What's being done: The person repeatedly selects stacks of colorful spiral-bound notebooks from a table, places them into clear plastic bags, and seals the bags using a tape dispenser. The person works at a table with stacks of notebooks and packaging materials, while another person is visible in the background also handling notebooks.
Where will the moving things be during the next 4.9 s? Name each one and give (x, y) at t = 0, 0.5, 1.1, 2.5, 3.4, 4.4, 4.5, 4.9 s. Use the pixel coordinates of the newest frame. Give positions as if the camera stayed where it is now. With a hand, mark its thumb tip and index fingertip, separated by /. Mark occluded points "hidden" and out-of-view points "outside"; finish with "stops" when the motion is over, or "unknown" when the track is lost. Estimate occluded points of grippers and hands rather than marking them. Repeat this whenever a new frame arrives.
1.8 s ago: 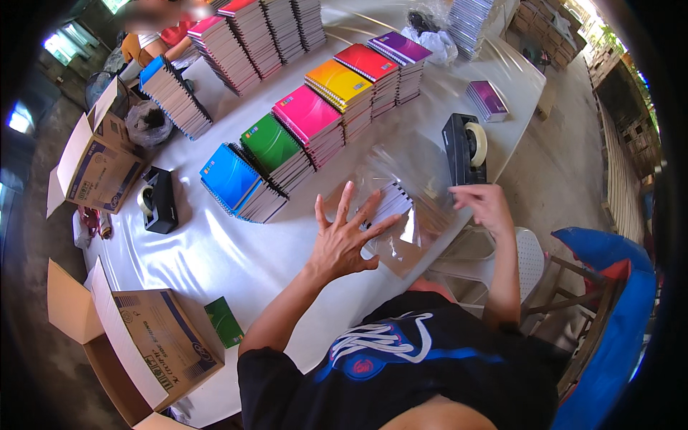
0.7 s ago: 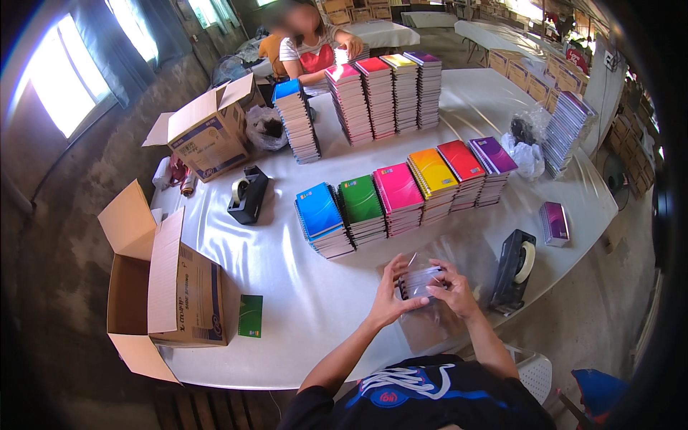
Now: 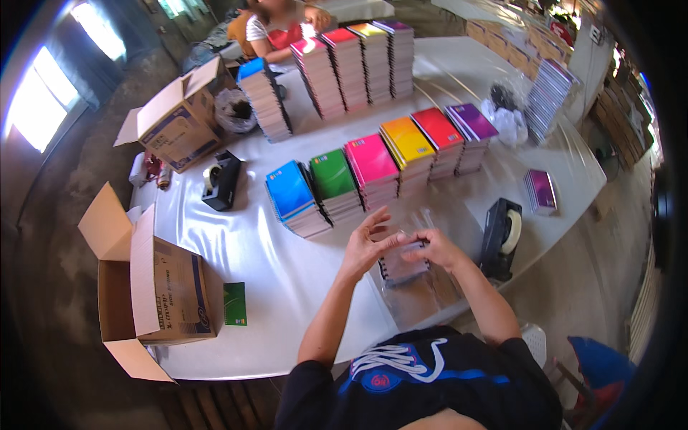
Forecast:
left hand: (396, 230)/(394, 226) (401, 268)/(394, 232) (399, 279)/(409, 266) (399, 280)/(409, 261) (391, 293)/(378, 244) (387, 296)/(409, 268) stops
right hand: (403, 258)/(403, 248) (409, 259)/(408, 254) (505, 257)/(502, 259) (410, 267)/(405, 287) (412, 291)/(410, 259) (436, 301)/(417, 283) (441, 292)/(423, 271) (415, 255)/(398, 239)

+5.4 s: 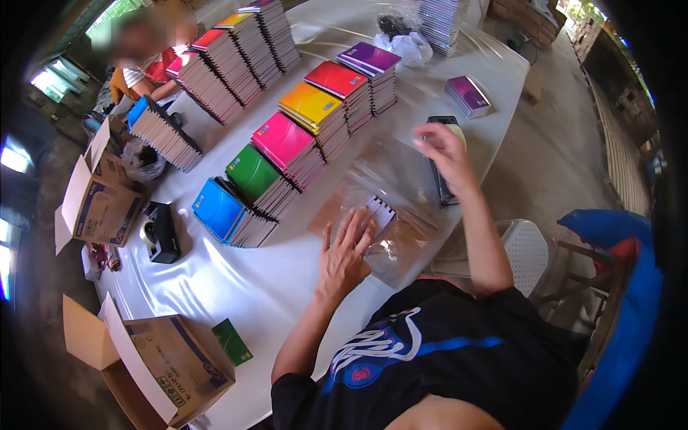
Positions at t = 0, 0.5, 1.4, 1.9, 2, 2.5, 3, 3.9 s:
left hand: (361, 261)/(374, 220) (357, 260)/(383, 220) (359, 275)/(384, 222) (380, 226)/(371, 219) (374, 216)/(362, 213) (366, 222)/(351, 219) (362, 212)/(349, 205) (373, 240)/(379, 226)
right hand: (410, 151)/(410, 141) (468, 173)/(461, 179) (399, 200)/(369, 153) (384, 210)/(371, 172) (383, 227)/(369, 176) (374, 219)/(358, 199) (370, 204)/(365, 199) (451, 186)/(449, 178)

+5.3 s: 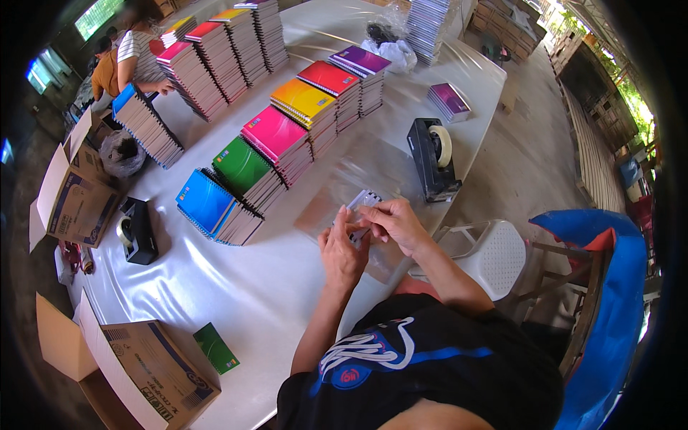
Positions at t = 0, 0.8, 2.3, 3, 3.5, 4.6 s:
bundle of spiral notebooks in clear plastic bag: (361, 212) (364, 217) (448, 95) (454, 91) stops
left hand: (365, 235)/(342, 209) (365, 243)/(355, 210) (615, 121)/(629, 124) unknown
right hand: (363, 210)/(362, 225) (367, 229)/(372, 243) (461, 93)/(449, 80) (405, 85)/(399, 78) (221, 229)/(200, 210) (284, 179)/(249, 163)

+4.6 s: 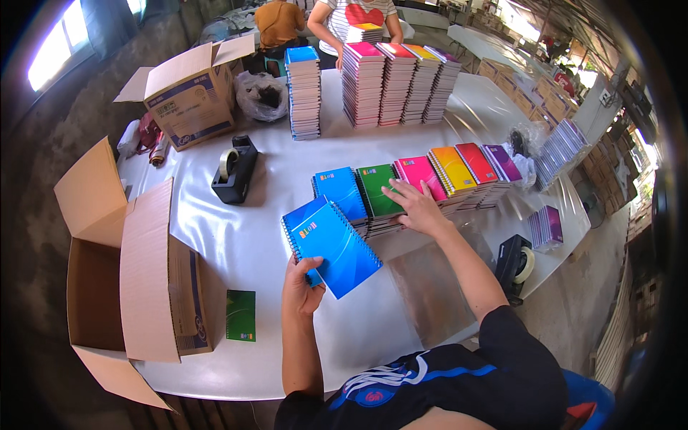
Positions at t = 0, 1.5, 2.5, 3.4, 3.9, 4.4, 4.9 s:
stack of assorted spiral notebooks: (331, 245) (379, 253) (422, 252) (428, 247) (431, 243) (455, 255) (463, 271)
pink spiral notebooks: (420, 176) (418, 172) (432, 250) (438, 246) (440, 242) (460, 247) (462, 237)
yellow spiral notebooks: (453, 170) (453, 170) (453, 170) (449, 176) (463, 164) (508, 254) (483, 270)
left hand: (319, 256)/(316, 238) (373, 259)/(366, 243) (418, 257)/(418, 243) (435, 249)/(422, 238) (432, 240)/(423, 233) (444, 251)/(458, 246) (464, 290)/(462, 272)
right hand: (400, 219)/(383, 189) (438, 183)/(428, 170) (449, 289)/(441, 253) (456, 195)/(447, 182) (470, 177)/(470, 160) (504, 242)/(495, 248) (478, 190)/(468, 154)

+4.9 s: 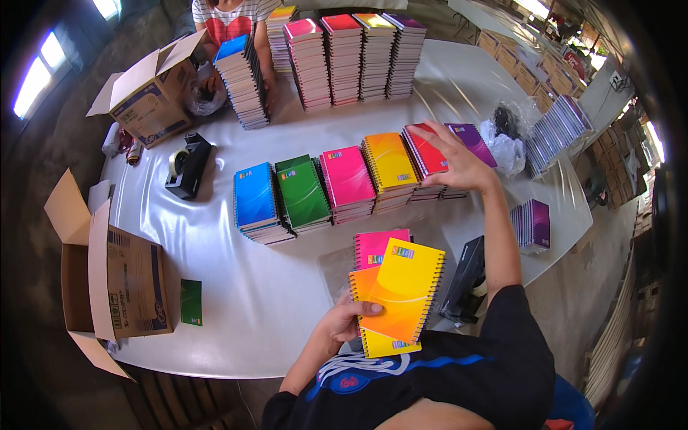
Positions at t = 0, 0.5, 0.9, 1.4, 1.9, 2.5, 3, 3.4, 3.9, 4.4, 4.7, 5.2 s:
stack of assorted spiral notebooks: (387, 285) (368, 259) (370, 272) (388, 295) (375, 285) (371, 273) (377, 283) (373, 286) (378, 296) (372, 293) (366, 296) (375, 331)
pink spiral notebooks: (376, 249) (338, 229) (325, 224) (373, 249) (367, 233) (353, 225) (368, 231) (372, 238) (376, 245) (355, 238) (347, 245) hidden
yellow spiral notebooks: (401, 292) (375, 255) (378, 290) (366, 340) (371, 336) (376, 323) (375, 339) (376, 347) (368, 353) (382, 344) (374, 347) (370, 363)
red spiral notebooks: (427, 149) (432, 147) (392, 235) (404, 294) (374, 284) (369, 269) (376, 278) (369, 278) (374, 294) (370, 309) (341, 292) hidden
purple spiral notebooks: (473, 142) (473, 142) (473, 142) (473, 142) (468, 150) (485, 135) (431, 278) (403, 289) (423, 324) (377, 295) (366, 296) (376, 314)
left hand: (379, 310)/(390, 284) (364, 272)/(366, 250) (341, 261)/(358, 244) (358, 295)/(385, 278) (355, 300)/(371, 273) (359, 282)/(368, 262) (337, 257)/(386, 261) (346, 266)/(384, 265) (349, 277)/(379, 273) (322, 286)/(374, 272) (354, 304)/(372, 280) (347, 304)/(330, 288)
right hand: (427, 185)/(410, 141) (445, 163)/(439, 143) (414, 241)/(403, 232) (431, 280)/(421, 289) (475, 176)/(468, 145) (491, 147)/(495, 133) (468, 245)/(456, 255) (446, 270)/(431, 272) (460, 298)/(451, 306) (401, 314)/(401, 299) (374, 356)/(371, 309) (389, 339)/(383, 319)

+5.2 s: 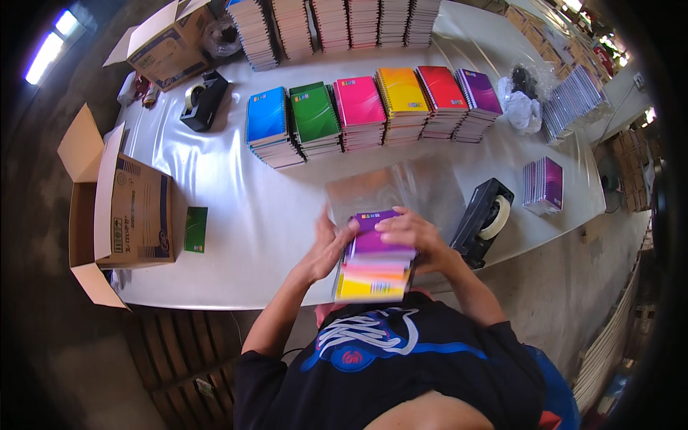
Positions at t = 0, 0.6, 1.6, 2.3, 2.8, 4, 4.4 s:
stack of assorted spiral notebooks: (376, 256) (384, 238) (389, 235) (390, 233) (388, 231) (438, 220) (436, 220)
clear plastic bag: (376, 196) (376, 196) (376, 196) (376, 196) (376, 196) (385, 225) (392, 221)
left hand: (350, 224)/(335, 211) (390, 267)/(344, 215) (397, 257)/(351, 217) (402, 250)/(367, 218) (401, 247)/(367, 217) (358, 234)/(344, 218) (372, 226)/(356, 229)
right hand: (390, 267)/(385, 238) (391, 265)/(417, 197) (388, 254)/(395, 213) (387, 250)/(395, 216) (384, 245)/(394, 216) (431, 236)/(438, 210) (429, 237)/(436, 211)

